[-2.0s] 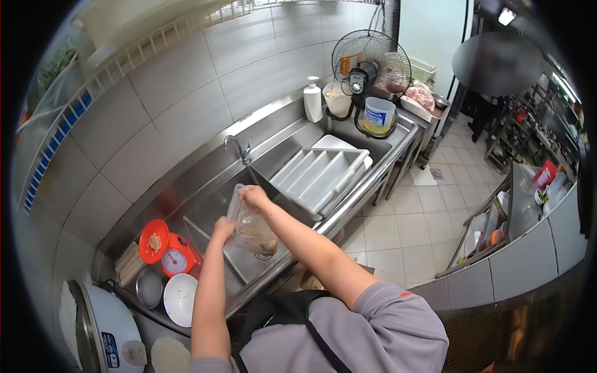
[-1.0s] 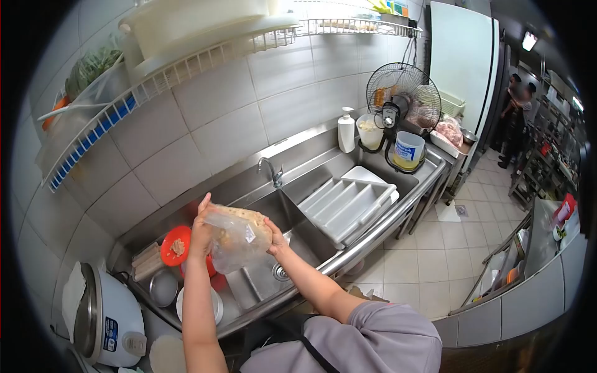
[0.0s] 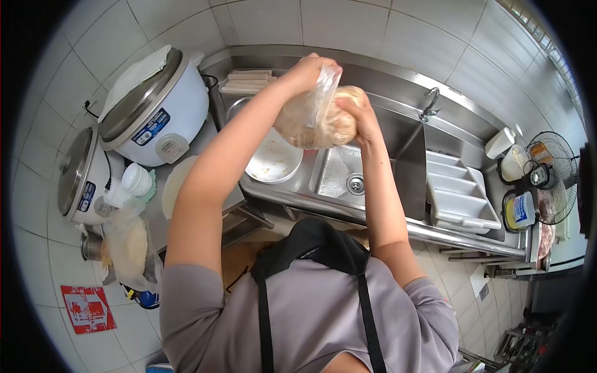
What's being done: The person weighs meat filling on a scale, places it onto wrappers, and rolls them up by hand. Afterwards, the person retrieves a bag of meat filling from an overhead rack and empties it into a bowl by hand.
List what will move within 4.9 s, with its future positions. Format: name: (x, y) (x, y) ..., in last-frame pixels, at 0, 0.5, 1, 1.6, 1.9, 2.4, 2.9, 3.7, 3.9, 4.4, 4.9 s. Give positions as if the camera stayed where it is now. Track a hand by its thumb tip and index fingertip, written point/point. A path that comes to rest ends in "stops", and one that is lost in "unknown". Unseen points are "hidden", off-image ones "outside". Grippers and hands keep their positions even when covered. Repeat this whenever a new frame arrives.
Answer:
clear plastic bag for meat filling: (317, 116) (269, 135) (276, 133) (271, 125) (265, 142) (261, 139) (260, 132) (260, 136) (253, 129) (254, 132) (249, 130)
left hand: (337, 72)/(334, 74) (243, 142)/(255, 145) (260, 119)/(266, 117) (273, 132)/(283, 139) (246, 117)/(256, 124) (255, 112)/(256, 123) (253, 114)/(262, 115) (251, 117)/(260, 117) (238, 108)/(245, 113) (232, 107)/(241, 109) (233, 110)/(238, 108)
right hand: (339, 102)/(343, 89) (263, 115)/(269, 97) (272, 119)/(271, 104) (268, 111)/(269, 100) (270, 141)/(264, 129) (267, 144)/(265, 141) (259, 148)/(255, 144) (253, 159)/(251, 152) (254, 151)/(252, 145) (265, 135)/(271, 138) (254, 155)/(261, 145)

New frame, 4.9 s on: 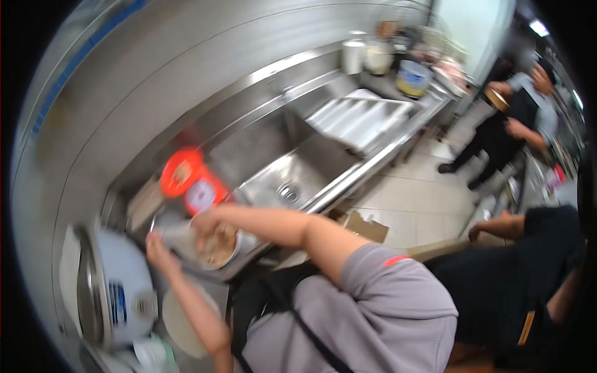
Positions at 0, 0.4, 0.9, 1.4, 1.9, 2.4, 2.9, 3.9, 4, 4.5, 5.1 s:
clear plastic bag for meat filling: (179, 238) (160, 248) (172, 236) (152, 231) (160, 220) (179, 212) (177, 221) (196, 196) (203, 189) (263, 124) (370, 39)
left hand: (155, 234)/(157, 230) (138, 237)/(145, 234) (185, 240)/(181, 241) (155, 227)/(159, 225) (150, 241)/(152, 235) (202, 228)/(184, 221) (175, 229)/(179, 229) (198, 199)/(190, 194) (205, 196)/(195, 189) (247, 148)/(242, 140) (246, 195)/(240, 194)
right hand: (201, 251)/(198, 239) (169, 240)/(183, 240) (155, 220)/(167, 228) (145, 217)/(131, 185) (161, 185)/(158, 185) (174, 178)/(170, 181) (179, 192)/(177, 187) (213, 215)/(200, 202) (226, 206)/(205, 183) (272, 127)/(262, 123) (361, 57)/(359, 54)

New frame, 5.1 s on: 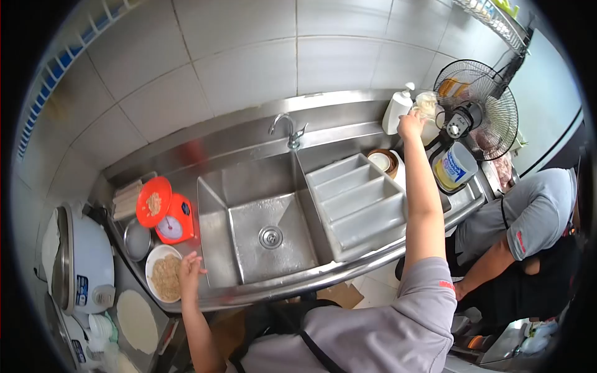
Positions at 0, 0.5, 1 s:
clear plastic bag for meat filling: (424, 106) (407, 132) (407, 132)
left hand: (198, 262)/(195, 255) (203, 281)/(180, 258) (137, 369)/(128, 361)
right hand: (403, 125)/(403, 119) (263, 165)/(261, 154) (171, 285)/(169, 282)

